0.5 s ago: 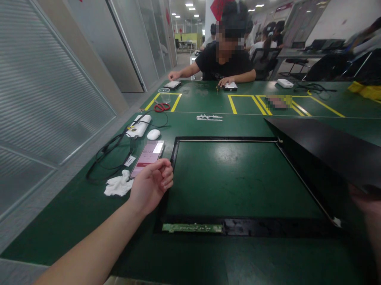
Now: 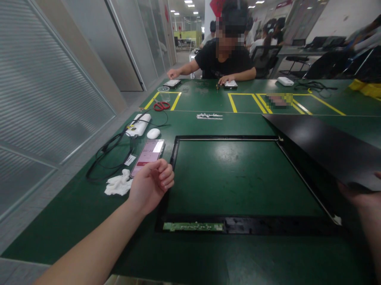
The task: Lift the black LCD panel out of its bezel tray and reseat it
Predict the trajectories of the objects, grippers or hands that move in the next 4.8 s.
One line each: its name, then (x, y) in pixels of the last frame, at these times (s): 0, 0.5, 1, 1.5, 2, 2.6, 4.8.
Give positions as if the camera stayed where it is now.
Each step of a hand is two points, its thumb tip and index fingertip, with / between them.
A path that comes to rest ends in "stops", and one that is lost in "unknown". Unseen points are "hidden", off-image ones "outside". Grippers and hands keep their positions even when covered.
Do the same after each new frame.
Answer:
black LCD panel: hidden hidden (341, 146) (343, 147) (341, 145) (339, 144) (274, 157)
left hand: (166, 163)/(159, 173) (169, 165)/(160, 174) (171, 166)/(164, 173) (171, 166)/(165, 174) (174, 166)/(167, 174) (181, 171)/(175, 178) (152, 150)/(173, 150)

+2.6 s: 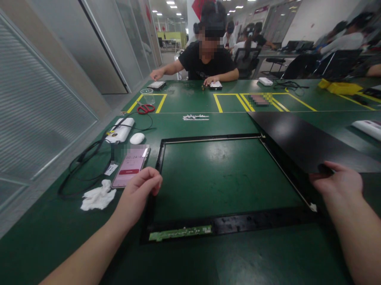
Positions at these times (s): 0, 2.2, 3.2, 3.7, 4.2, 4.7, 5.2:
black LCD panel: (312, 138) (255, 155) (200, 174) (201, 174) (207, 172) (214, 174) (216, 177)
left hand: (165, 177)/(159, 185) (133, 157)/(157, 155) (125, 173)/(119, 164) (129, 175)/(123, 164) (142, 163)/(147, 150) (153, 162)/(154, 156) (156, 170)/(157, 162)

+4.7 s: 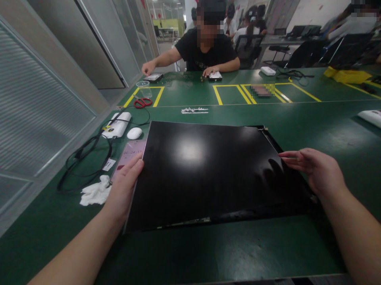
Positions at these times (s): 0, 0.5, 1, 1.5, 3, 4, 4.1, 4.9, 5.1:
black LCD panel: (213, 168) (215, 170) (220, 168) (219, 167) stops
left hand: (149, 156)/(151, 150) (152, 165)/(154, 156) (159, 166)/(158, 157) (164, 173)/(160, 153) (170, 172)/(170, 154) (170, 170)/(169, 153) (170, 170)/(169, 153) stops
right hand: (294, 153)/(295, 160) (292, 153)/(290, 158) (293, 153)/(294, 156) (287, 154)/(287, 155) (286, 159)/(282, 158) (287, 162)/(280, 158) (288, 163)/(280, 157) (292, 163)/(281, 156) (292, 162)/(281, 156)

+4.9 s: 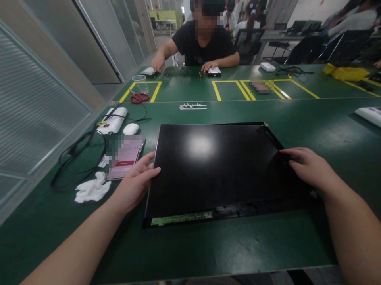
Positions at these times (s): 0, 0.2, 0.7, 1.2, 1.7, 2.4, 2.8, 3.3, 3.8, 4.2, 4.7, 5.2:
left hand: (166, 168)/(166, 151) (166, 169)/(165, 151) (167, 167)/(164, 149) (165, 164)/(163, 152) (167, 169)/(165, 159) (165, 170)/(165, 160) (164, 170)/(165, 160) (163, 170)/(164, 159) (162, 170)/(163, 159) (166, 174)/(164, 156) (173, 186)/(176, 166) (176, 205)/(189, 190)

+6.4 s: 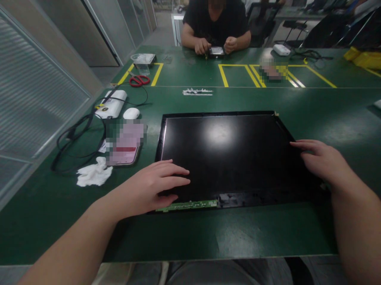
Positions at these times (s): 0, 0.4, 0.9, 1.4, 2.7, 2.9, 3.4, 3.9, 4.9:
black LCD panel: (228, 151) (228, 151) (227, 151) (227, 152) (228, 149) (228, 145) (226, 143) (224, 143) (220, 132)
black bezel tray with green circuit board: (229, 156) (229, 156) (229, 156) (229, 156) (229, 154) (229, 151) (226, 149) (224, 148) (221, 137)
left hand: (174, 191)/(192, 185) (175, 191)/(191, 186) (176, 191)/(191, 187) (169, 165)/(166, 144) (157, 151)/(148, 137) (157, 151)/(149, 135) (163, 156)/(145, 127) (162, 154)/(145, 128) (162, 154)/(140, 126)
right hand: (303, 152)/(288, 146) (303, 152)/(289, 146) (300, 152)/(288, 146) (294, 151)/(288, 147) (291, 150)/(286, 142) (289, 151)/(285, 144) (288, 147)/(290, 136) unknown

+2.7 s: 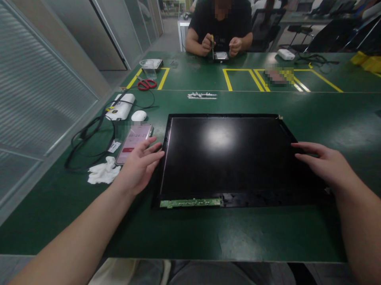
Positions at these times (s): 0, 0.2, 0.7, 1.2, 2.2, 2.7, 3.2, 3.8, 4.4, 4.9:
black LCD panel: (232, 151) (232, 148) (229, 145) (227, 145) (224, 135) (223, 136) (223, 136) (222, 140) (226, 143) (229, 143)
black bezel tray with green circuit board: (232, 156) (232, 154) (229, 151) (228, 150) (225, 140) (224, 141) (224, 141) (223, 145) (226, 148) (229, 148)
left hand: (162, 152)/(155, 139) (163, 152)/(155, 137) (168, 157)/(152, 129) (167, 155)/(152, 130) (168, 155)/(148, 128) (166, 154)/(148, 128) (165, 154)/(149, 128) (166, 155)/(152, 130) (167, 152)/(156, 135) (165, 152)/(156, 135)

